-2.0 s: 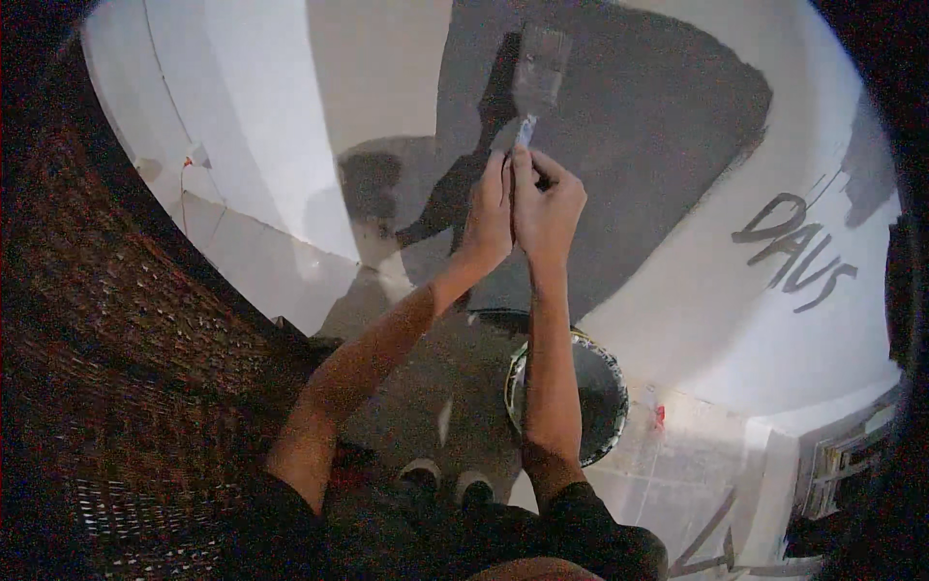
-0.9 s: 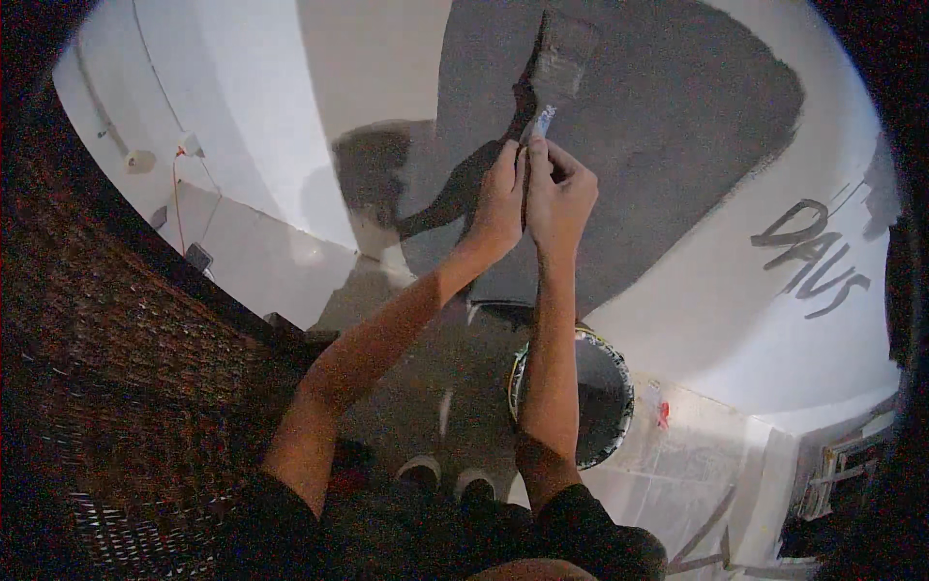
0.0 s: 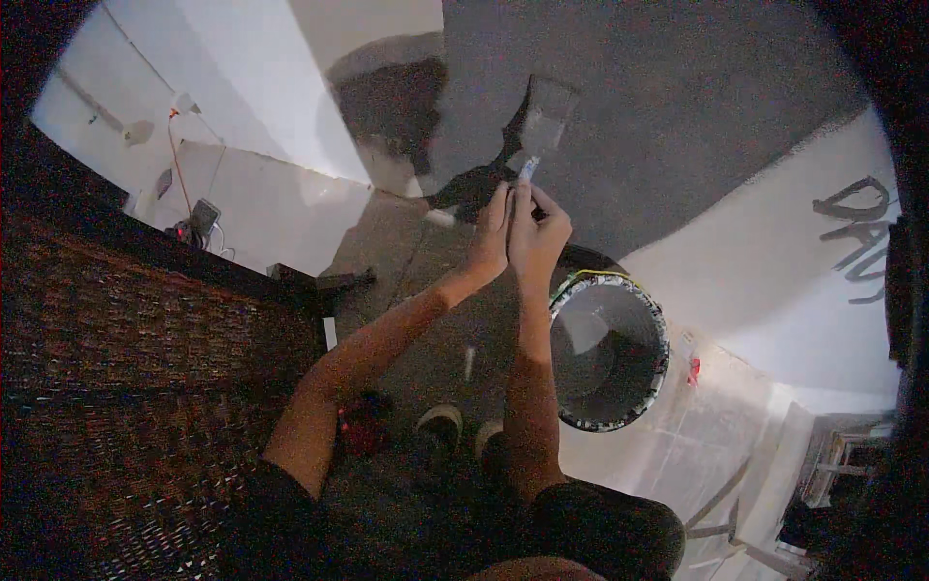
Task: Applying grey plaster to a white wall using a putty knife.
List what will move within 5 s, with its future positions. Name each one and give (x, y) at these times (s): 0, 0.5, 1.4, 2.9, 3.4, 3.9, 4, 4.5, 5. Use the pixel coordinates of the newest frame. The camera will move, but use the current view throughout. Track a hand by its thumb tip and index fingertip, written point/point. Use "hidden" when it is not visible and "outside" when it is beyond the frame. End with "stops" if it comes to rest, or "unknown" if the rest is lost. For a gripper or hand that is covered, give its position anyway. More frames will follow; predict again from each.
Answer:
wide paintbrush with blue handle: (539, 142) (530, 206) (489, 247) (492, 257) (458, 250) (478, 240) (452, 226) (450, 229) (499, 257)
left hand: (514, 214)/(500, 183) (503, 266)/(493, 237) (460, 299)/(469, 285) (482, 308)/(478, 290) (473, 307)/(461, 286) (485, 286)/(471, 283) (452, 268)/(437, 265) (438, 268)/(422, 267) (450, 271)/(436, 270)
right hand: (522, 183)/(524, 184) (505, 236)/(504, 242) (481, 274)/(482, 286) (511, 293)/(495, 285) (498, 285)/(503, 280) (491, 272)/(501, 263) (462, 256)/(474, 248) (458, 255)/(469, 243) (499, 273)/(512, 268)

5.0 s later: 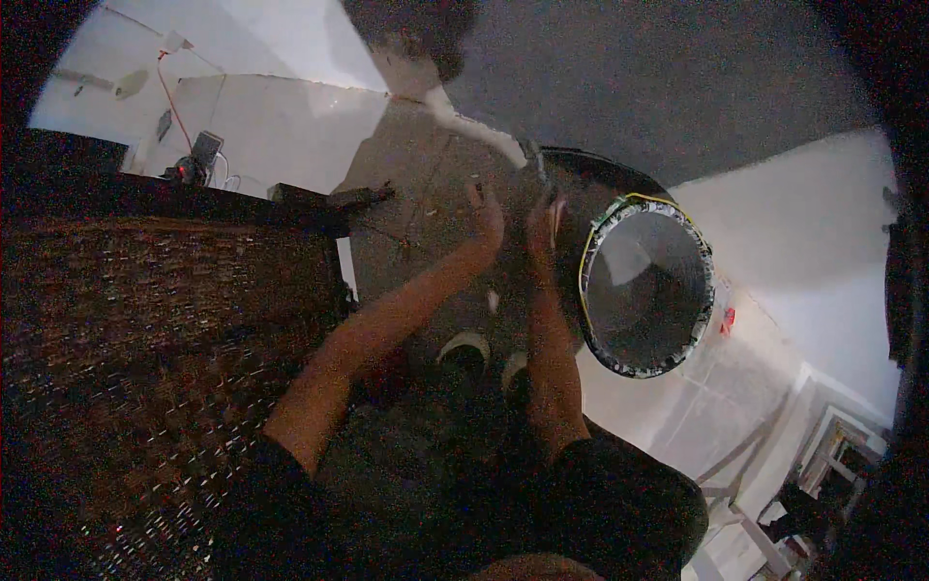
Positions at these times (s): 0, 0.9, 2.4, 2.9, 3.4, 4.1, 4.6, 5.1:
wide paintbrush with blue handle: (540, 171) (525, 177) (749, 12) hidden (726, 89) (728, 86) (768, 80) hidden
bucket of grey plaster: (647, 288) (647, 288) (656, 284) (638, 260) (636, 262) (627, 263) (630, 256) (600, 248)
left hand: (485, 184)/(469, 182) (501, 169)/(503, 167) (579, 170)/(568, 147) (532, 142)/(517, 120) (504, 152)/(495, 126) (499, 149)/(483, 125) (519, 140)/(517, 115) (477, 136)/(477, 115)
right hand: (540, 188)/(553, 184) (536, 224)/(531, 223) (734, 53)/(706, 63) unknown

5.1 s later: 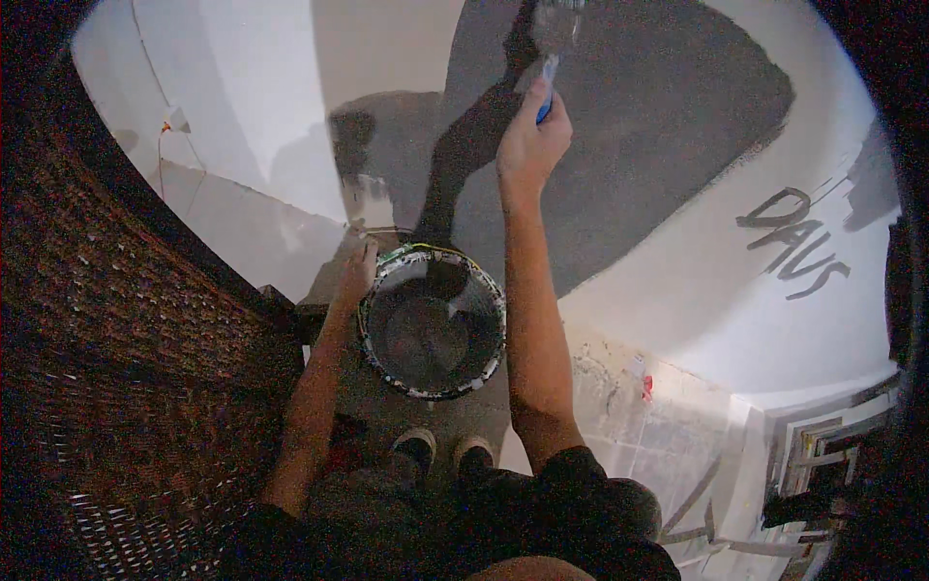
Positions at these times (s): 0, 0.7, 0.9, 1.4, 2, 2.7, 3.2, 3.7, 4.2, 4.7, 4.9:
wide paintbrush with blue handle: (553, 49) (557, 74) (501, 168) (530, 21) (504, 21) (476, 55) (500, 43) (518, 58) outside outside outside
bucket of grey plaster: (433, 322) (451, 325) (446, 322) (433, 320) (438, 322) (423, 322) (430, 322) (442, 322) (450, 323) (443, 328) (443, 328)
left hand: (371, 257)/(371, 240) (404, 252)/(400, 241) (396, 244)/(394, 245) (384, 253)/(382, 238) (395, 264)/(397, 240) (381, 261)/(382, 242) (390, 249)/(392, 246) (402, 256)/(399, 246) (405, 262)/(404, 245) (397, 217)/(382, 205) (458, 113)/(443, 103)
right hand: (539, 80)/(525, 106) (541, 103)/(528, 124) (485, 196)/(477, 208) (512, 56)/(497, 80) (493, 60)/(484, 84) (461, 92)/(454, 113) (485, 83)/(476, 108) (510, 91)/(502, 117) (604, 44)/(617, 66) outside/(632, 9) (641, 4)/(665, 12)

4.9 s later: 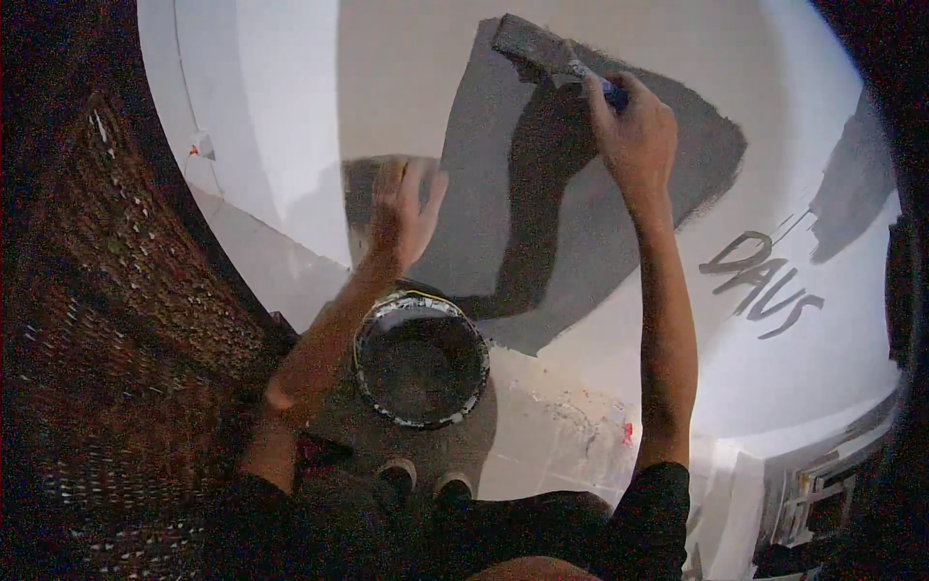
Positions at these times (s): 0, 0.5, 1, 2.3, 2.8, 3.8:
wide paintbrush with blue handle: (559, 60) (700, 124) (650, 102) (652, 90) (669, 114) (626, 78)
left hand: (439, 177)/(428, 167) (489, 83)/(484, 91) (472, 103)/(467, 107) (470, 117)/(461, 124) (487, 119)/(480, 124) (515, 120)/(504, 124)
right hand: (586, 80)/(613, 81) (728, 158)/(739, 164) (682, 149)/(686, 147) (684, 122)/(693, 109) (704, 155)/(715, 146) (664, 118)/(680, 116)

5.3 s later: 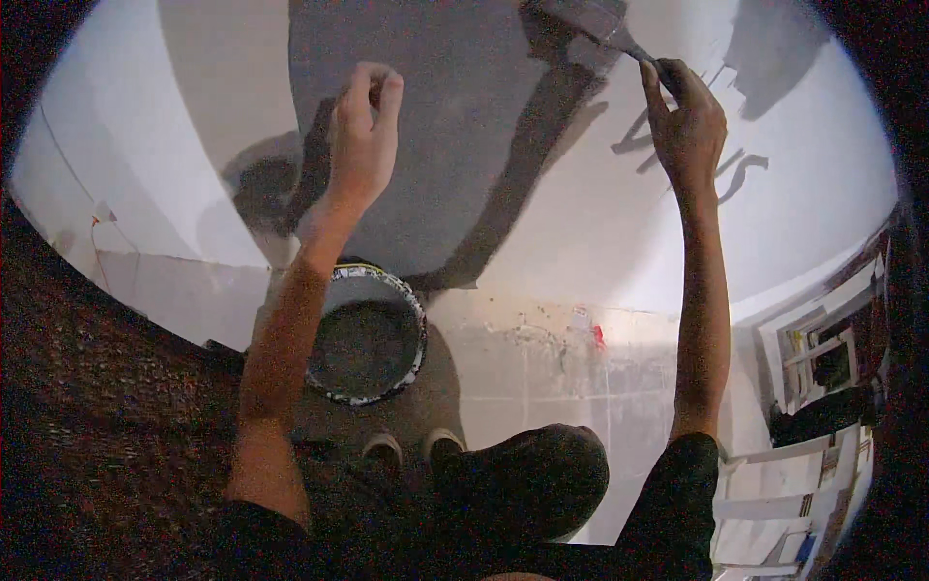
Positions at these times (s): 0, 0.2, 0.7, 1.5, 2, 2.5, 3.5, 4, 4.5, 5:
wide paintbrush with blue handle: (613, 32) (647, 69) (643, 54) (579, 21) (610, 48) (653, 76) (480, 35) (596, 97) (516, 74) (505, 78)
left hand: (392, 79)/(389, 84) (389, 94)/(383, 95) (384, 95)/(381, 100) (382, 83)/(379, 86) (401, 81)/(397, 86) (371, 84)/(368, 88) (356, 83)/(353, 85) (369, 84)/(367, 87) (362, 85)/(360, 89) (358, 82)/(358, 83)
right hand: (651, 73)/(660, 74) (668, 104)/(679, 107) (659, 85)/(670, 87) (618, 61)/(632, 63) (638, 85)/(650, 83) (662, 113)/(672, 116) (523, 68)/(543, 55) (614, 137)/(627, 139) (544, 105)/(560, 119) (533, 116)/(541, 133)

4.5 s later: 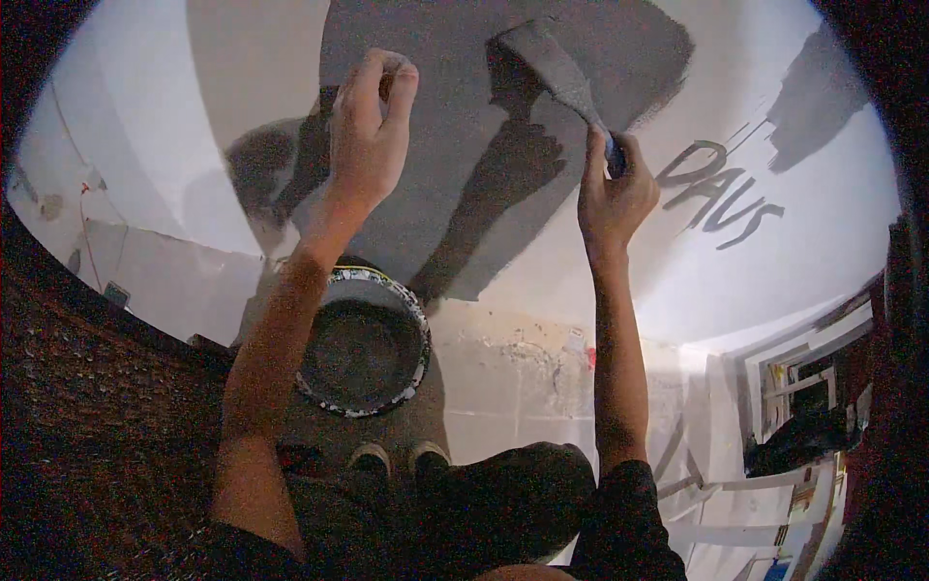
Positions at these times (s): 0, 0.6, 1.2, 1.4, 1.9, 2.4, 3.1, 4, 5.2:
wide paintbrush with blue handle: (572, 90) (559, 92) (415, 303) (413, 302) (410, 299) (407, 297) (377, 300) (412, 289) (593, 73)
left hand: (411, 71)/(406, 76) (407, 67)/(405, 69) (350, 113)/(356, 117) (364, 221)/(361, 234) (335, 276)/(330, 262) (316, 247)/(317, 243) (352, 215)/(358, 226) (357, 235)/(357, 232) (313, 159)/(313, 166)
right hand: (597, 128)/(608, 144) (584, 137)/(586, 155) (439, 290)/(455, 282) (415, 316)/(420, 307) (383, 311)/(376, 306) (415, 303)/(420, 290) (374, 295)/(384, 289) (418, 279)/(427, 284) (635, 76)/(635, 72)

